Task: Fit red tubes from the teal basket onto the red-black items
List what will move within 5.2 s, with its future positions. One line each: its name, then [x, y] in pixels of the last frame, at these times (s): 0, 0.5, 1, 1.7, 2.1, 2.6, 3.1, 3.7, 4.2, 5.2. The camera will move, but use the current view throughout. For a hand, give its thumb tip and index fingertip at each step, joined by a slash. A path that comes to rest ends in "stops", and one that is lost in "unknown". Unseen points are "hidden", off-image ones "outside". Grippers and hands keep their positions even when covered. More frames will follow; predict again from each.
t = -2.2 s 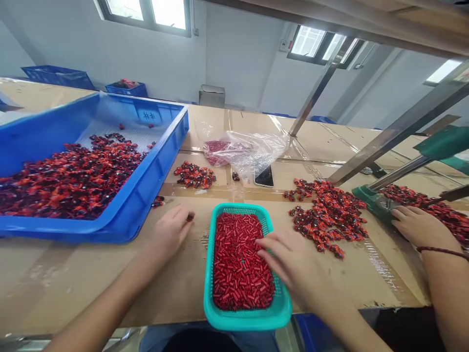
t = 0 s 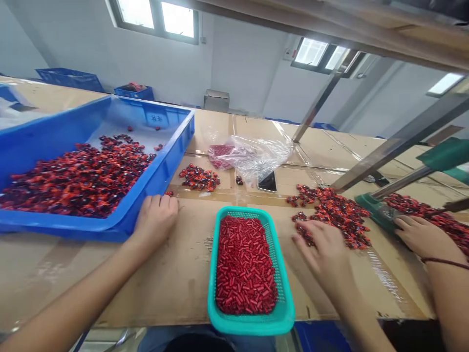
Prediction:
small red-black plastic item: [170, 195] [210, 275] [225, 314] [234, 328] [239, 348] [237, 346] [235, 332] [235, 331] hidden hidden
small red-black plastic item: hidden [169, 195] [169, 195] [169, 195] [169, 195] [169, 195] [169, 195] [169, 195] [180, 209] [218, 258]
left hand: [182, 206]/[179, 209] [212, 275]/[219, 267] [229, 331]/[229, 304] [219, 325]/outside unknown
right hand: [296, 235]/[295, 223] [255, 251]/[251, 258] [234, 349]/[238, 331] [226, 351]/[249, 330] outside outside [241, 329]/outside [235, 334]/outside [303, 228]/[300, 225] [251, 253]/[247, 257]

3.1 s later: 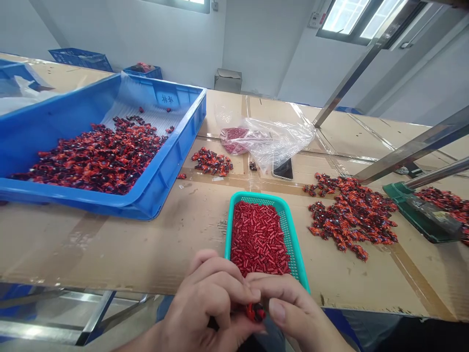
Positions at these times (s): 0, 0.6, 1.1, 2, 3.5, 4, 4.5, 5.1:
small red-black plastic item: [182, 176] [182, 176] [194, 190] [236, 240] hidden hidden hidden hidden
left hand: [262, 311]/[243, 327] [263, 309]/[233, 325] [208, 191]/[206, 190] [238, 241]/[235, 241] [282, 300]/[279, 306] unknown
right hand: [265, 311]/[243, 335] [258, 314]/[250, 332] [323, 216]/[317, 213] [265, 237]/[261, 241] [327, 222]/[330, 218] [316, 222]/[320, 212] [279, 248]/[275, 238] [251, 225]/[247, 226]

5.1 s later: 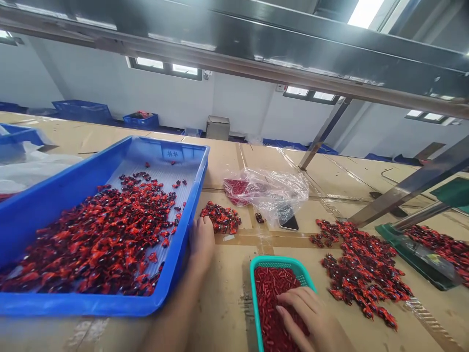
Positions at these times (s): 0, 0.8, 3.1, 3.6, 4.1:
small red-black plastic item: hidden [276, 331] outside hidden hidden
left hand: [217, 222]/[212, 215] [270, 335]/[278, 323] unknown
right hand: [284, 305]/[279, 305] [295, 312]/[288, 312] outside [341, 276]/[338, 273] [248, 243]/[239, 231]

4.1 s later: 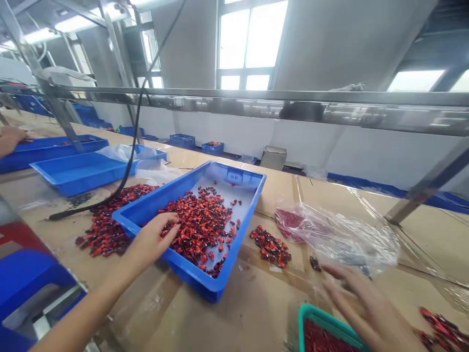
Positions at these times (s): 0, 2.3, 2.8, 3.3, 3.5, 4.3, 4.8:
handful of red-black items: hidden [189, 247] [188, 229] [215, 191] [242, 206] [235, 302] [256, 326]
left hand: [182, 226]/[179, 225] [198, 224]/[195, 222] [205, 204]/[203, 209] [222, 186]/[219, 185] [249, 202]/[249, 202] [241, 290]/[235, 280] [254, 304]/[257, 298]
right hand: [302, 270]/[292, 257] [188, 237]/[195, 235] [194, 218]/[200, 216] [223, 191]/[220, 189] [255, 207]/[249, 201] [246, 279]/[239, 285] [258, 287]/[248, 291]

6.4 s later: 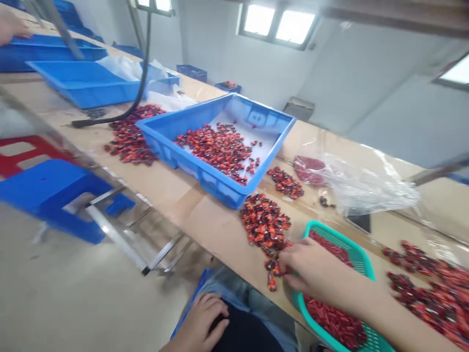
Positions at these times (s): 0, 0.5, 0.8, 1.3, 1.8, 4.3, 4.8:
left hand: [224, 317]/[230, 319] [288, 287]/[296, 273] [287, 263]/[289, 239] [296, 251]/[291, 250] [243, 181]/[235, 173] unknown
right hand: [288, 270]/[286, 276] [268, 202]/[268, 196] [279, 207]/[279, 203] [299, 216]/[296, 219] [263, 192]/[256, 191] unknown

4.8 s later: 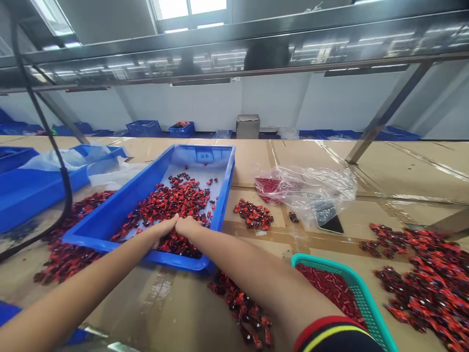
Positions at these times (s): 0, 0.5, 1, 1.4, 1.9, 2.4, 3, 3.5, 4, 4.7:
handful of red-black items: hidden [182, 219] [226, 201] [245, 251] [244, 262] [254, 268] [247, 269] stops

